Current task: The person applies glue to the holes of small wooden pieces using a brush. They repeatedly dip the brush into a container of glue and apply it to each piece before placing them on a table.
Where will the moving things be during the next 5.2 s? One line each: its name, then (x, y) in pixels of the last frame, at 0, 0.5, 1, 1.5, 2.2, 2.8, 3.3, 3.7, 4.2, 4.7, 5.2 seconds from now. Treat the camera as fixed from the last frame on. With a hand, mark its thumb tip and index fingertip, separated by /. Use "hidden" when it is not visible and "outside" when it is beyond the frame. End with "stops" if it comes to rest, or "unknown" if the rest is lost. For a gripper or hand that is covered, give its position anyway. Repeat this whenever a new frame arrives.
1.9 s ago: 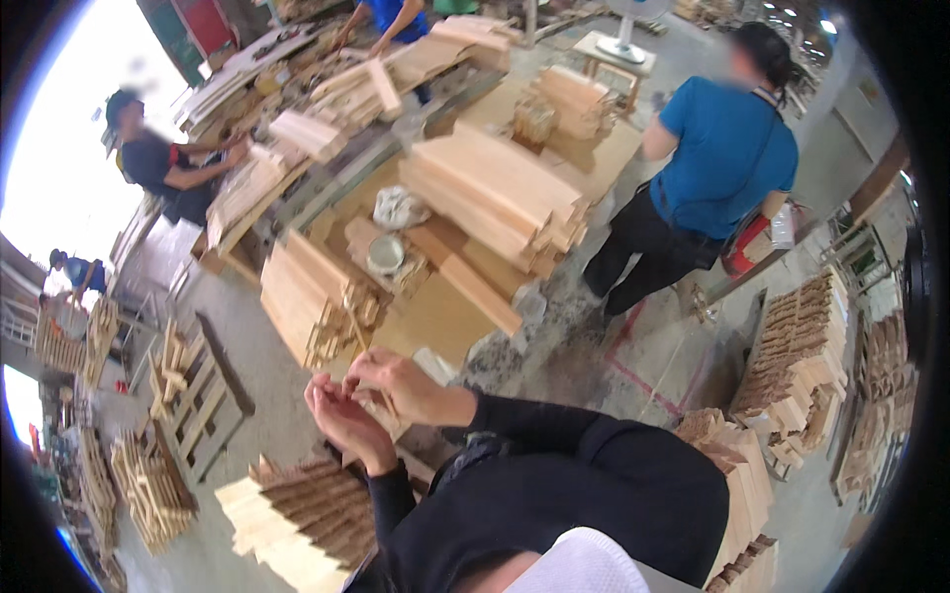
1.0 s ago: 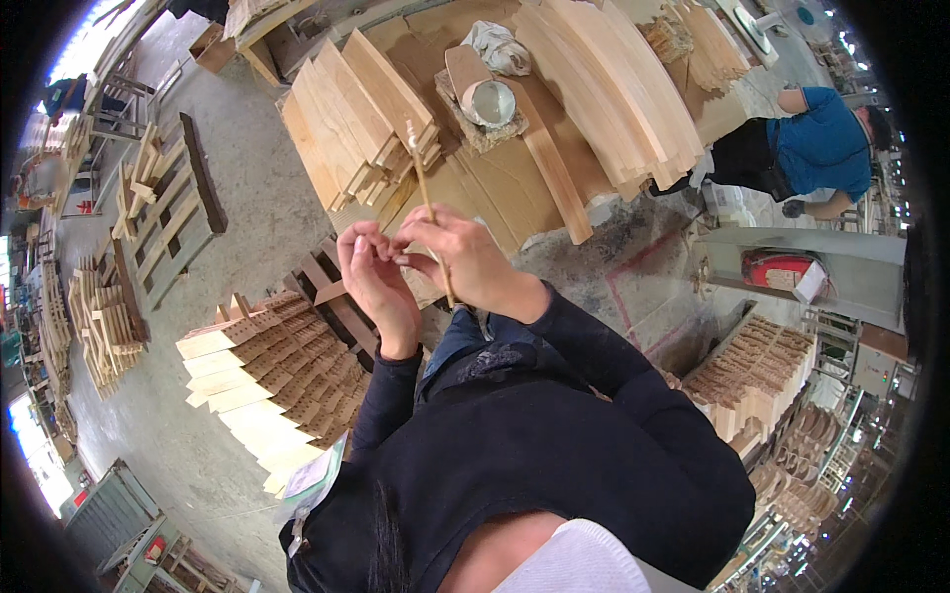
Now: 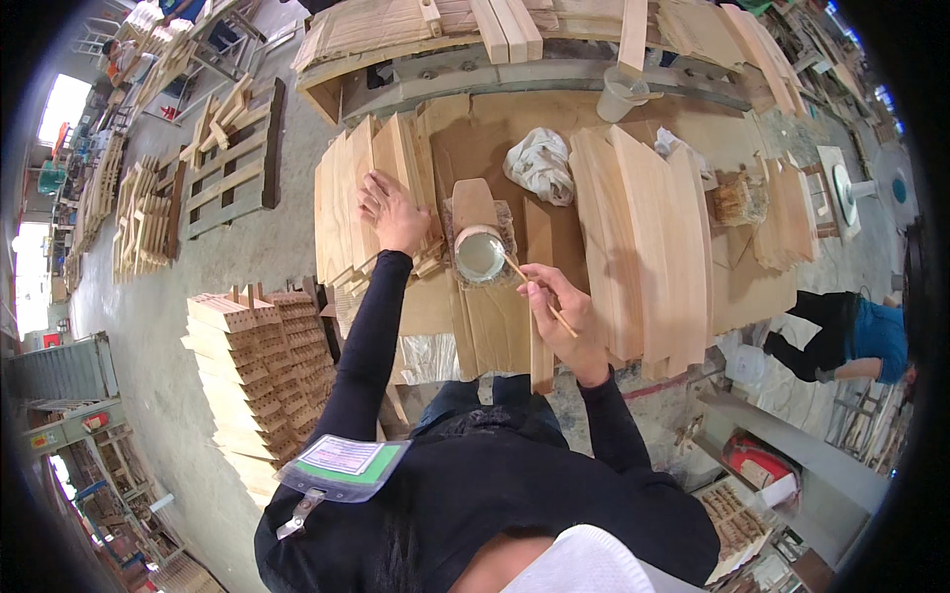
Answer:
thin wooden glue brush: (534, 289) (525, 302) (524, 297) (534, 275) (536, 244) (543, 259) (537, 261) (541, 256) (518, 273) (483, 288) (480, 338)
angled wooden piece with drilled holes: (401, 170) (401, 170) (420, 190) (337, 293) (325, 353) (331, 360) (344, 359) (358, 356) (385, 379) (389, 388) (389, 389)
left hand: (422, 205)/(371, 171) (424, 194)/(393, 170) (430, 211)/(397, 191) (331, 283)/(351, 261) (319, 330)/(333, 310) (341, 373)/(355, 315) (347, 358)/(366, 318) (358, 352)/(385, 321) (399, 374)/(414, 335) (408, 391)/(421, 348) (409, 396)/(422, 350)
right hand: (534, 286)/(529, 273) (519, 301)/(521, 287) (514, 299)/(516, 284) (523, 272)/(523, 263) (522, 241)/(523, 242) (537, 250)/(528, 251) (546, 261)/(540, 254) (550, 255)/(545, 255) (549, 278)/(538, 277) (510, 289)/(505, 286) (492, 338)/(499, 337)

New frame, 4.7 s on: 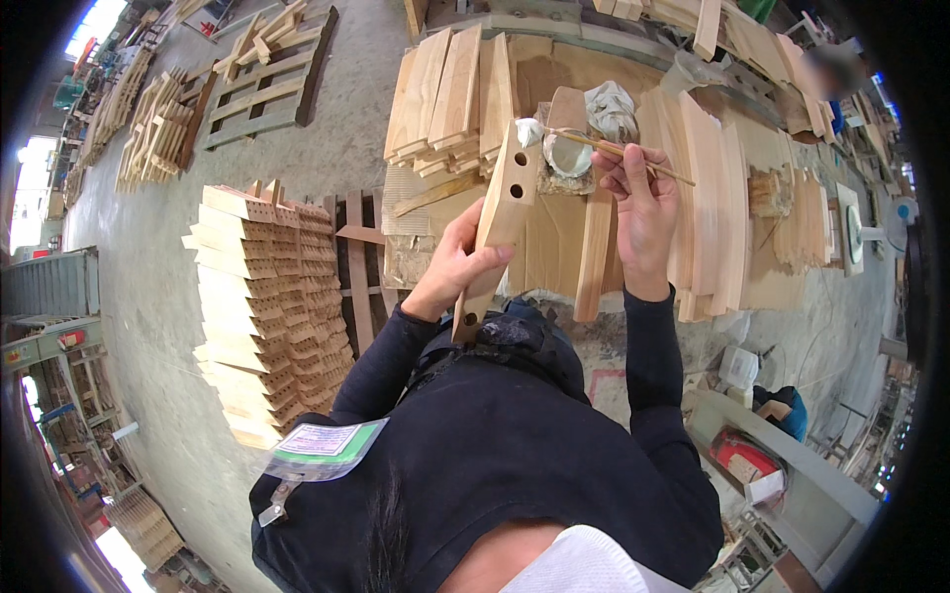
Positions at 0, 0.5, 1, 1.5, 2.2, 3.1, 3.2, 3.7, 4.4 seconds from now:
thin wooden glue brush: (609, 150) (604, 190) (598, 211) (606, 180) (596, 210) (642, 145) (644, 157) (601, 130) (599, 109)
right hand: (635, 152)/(627, 152) (619, 188)/(622, 192) (625, 206)/(633, 220) (631, 178)/(634, 194) (628, 202)/(631, 218) (668, 136)/(665, 146) (665, 143)/(667, 146) (567, 132)/(587, 136) (565, 109)/(588, 119)

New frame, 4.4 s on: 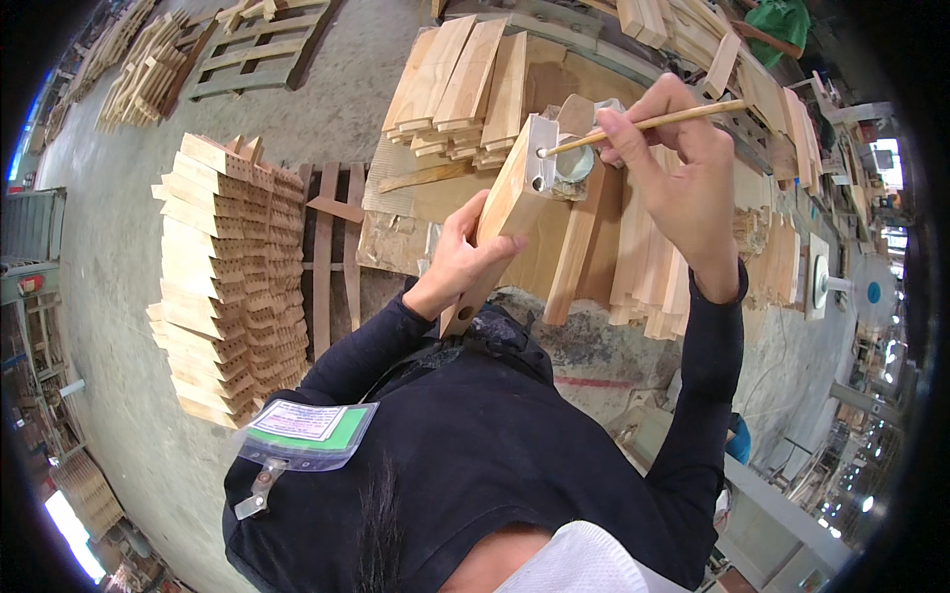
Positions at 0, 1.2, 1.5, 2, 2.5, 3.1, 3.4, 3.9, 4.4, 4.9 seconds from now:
thin wooden glue brush: (644, 125) (655, 145) (636, 155) (647, 166) (633, 145) (664, 185) (651, 180) (650, 181) (618, 175) (622, 184)
angled wooden piece with drilled holes: (502, 222) (499, 220) (502, 220) (501, 214) (434, 156) (500, 4) outside outside stops
left hand: (521, 238)/(517, 203) (503, 253)/(524, 208) (506, 254)/(522, 208) (503, 252)/(521, 207) (410, 101)/(455, 116) (496, 27)/(484, 35) outside outside (487, 84)/(427, 47) (449, 55)/(433, 53)
right hand: (614, 116)/(631, 131) (688, 147)/(680, 152) (665, 158)/(658, 159) (675, 175)/(671, 174) (667, 162)/(648, 147) (689, 207)/(673, 196) (679, 204)/(663, 196) (683, 198)/(662, 191) (648, 187)/(630, 183) (642, 193)/(632, 189)

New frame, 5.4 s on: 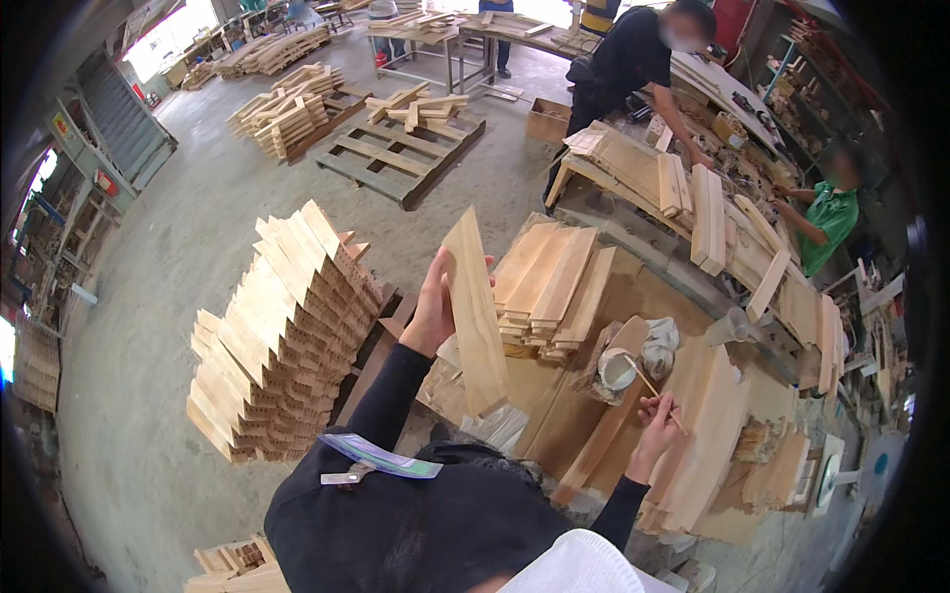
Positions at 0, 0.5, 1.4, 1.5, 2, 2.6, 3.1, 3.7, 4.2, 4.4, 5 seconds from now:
thin wooden glue brush: (655, 391) (642, 389) (643, 396) (643, 396) (641, 394) (640, 394) (636, 384) (641, 388) (635, 398) stops
angled wooden piece with drilled holes: (473, 311) (480, 339) (512, 376) (514, 375) (521, 373) (526, 384) (517, 388) (517, 392) (518, 388) (520, 388) (511, 378)
left hand: (444, 250)/(491, 263) (489, 321)/(503, 309) (534, 373)/(541, 343) (534, 374)/(541, 342) (540, 379)/(547, 340) (551, 395)/(558, 353) (537, 406)/(542, 366) (539, 409)/(540, 375) (539, 404)/(541, 373) (542, 400)/(542, 372) (531, 380)/(535, 360)
right hand: (669, 395)/(661, 395) (650, 388)/(645, 388) (648, 390)/(642, 394) (647, 391)/(642, 394) (644, 389)/(639, 393) (644, 389)/(639, 392) (642, 384)/(639, 386) (640, 380)/(636, 387) (636, 390)/(629, 394) (634, 395)/(627, 395) (633, 403)/(631, 402)

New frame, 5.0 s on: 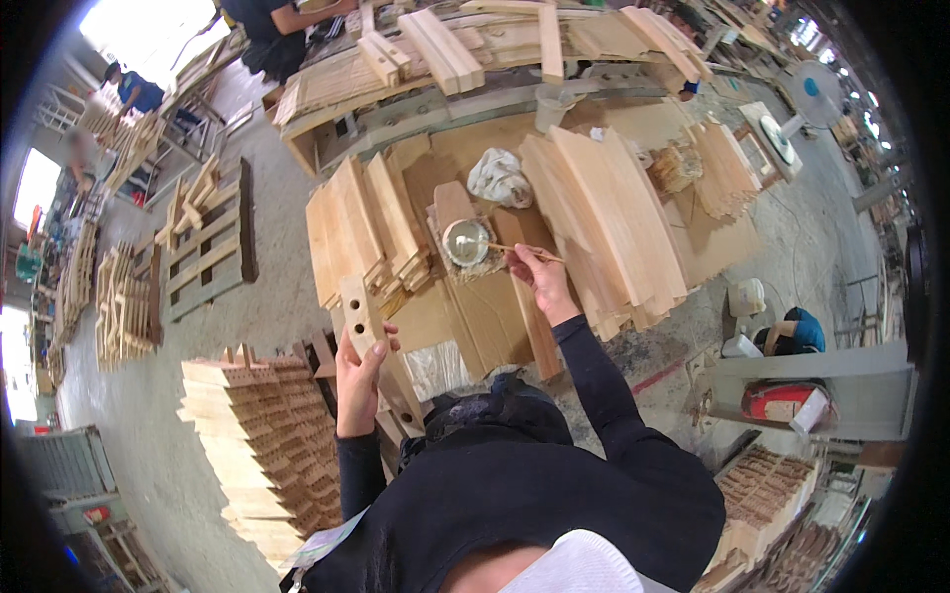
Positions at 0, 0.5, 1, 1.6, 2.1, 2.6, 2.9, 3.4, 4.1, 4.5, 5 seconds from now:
thin wooden glue brush: (520, 251) (513, 248) (524, 239) (488, 238) (477, 238) (481, 276) (480, 286) (479, 245) (486, 287) (488, 254) (477, 224)
angled wooden piece with drilled holes: (374, 353) (378, 349) (392, 341) (408, 331) (407, 336) (404, 333) (399, 332) (409, 333) (404, 331) (415, 334) (416, 333)
left hand: (384, 342)/(378, 320) (387, 335)/(381, 316) (407, 330)/(401, 307) (433, 328)/(414, 292) (439, 340)/(418, 296) (433, 339)/(417, 289) (429, 334)/(412, 285) (438, 339)/(419, 289) (432, 335)/(416, 288) (443, 341)/(423, 291) (447, 342)/(423, 294)
right hand: (519, 250)/(518, 249) (521, 248)/(521, 248) (537, 238)/(534, 240) (522, 221)/(515, 233) (504, 230)/(501, 231) (510, 260)/(515, 263) (510, 266)/(518, 274) (505, 229)/(512, 244) (518, 262)/(527, 276) (513, 236)/(517, 252) (510, 207)/(513, 222)

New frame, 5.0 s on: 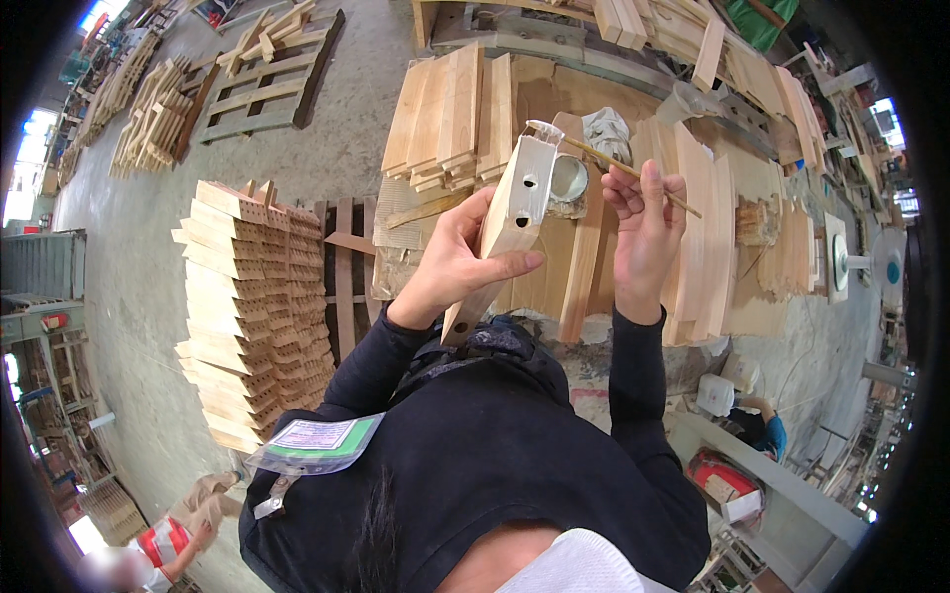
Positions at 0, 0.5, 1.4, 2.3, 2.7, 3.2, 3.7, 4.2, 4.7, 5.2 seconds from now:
thin wooden glue brush: (616, 166) (641, 188) (644, 155) (631, 108) (614, 118) (591, 182) (618, 150) (608, 194) (642, 181) (610, 195)
angled wooden piece with drilled holes: (506, 237) (485, 226) (482, 214) (472, 211) (457, 211) (458, 214) (472, 214) (472, 209) (427, 230) (421, 266)
left hand: (539, 261)/(529, 202) (528, 233)/(510, 181) (522, 224)/(502, 171) (514, 223)/(503, 170) (487, 220)/(497, 166) (486, 216)/(492, 167) (504, 225)/(507, 172) (503, 213)/(501, 166) (453, 225)/(454, 193) (446, 260)/(451, 226)
right hand: (655, 169)/(649, 184) (643, 177)/(653, 171) (623, 134)/(637, 146) (635, 95)/(639, 96) (670, 121)/(654, 125) (646, 179)/(633, 185) (661, 161)/(649, 160) (651, 195)/(642, 198) (652, 179)/(652, 183) (602, 192)/(601, 188)

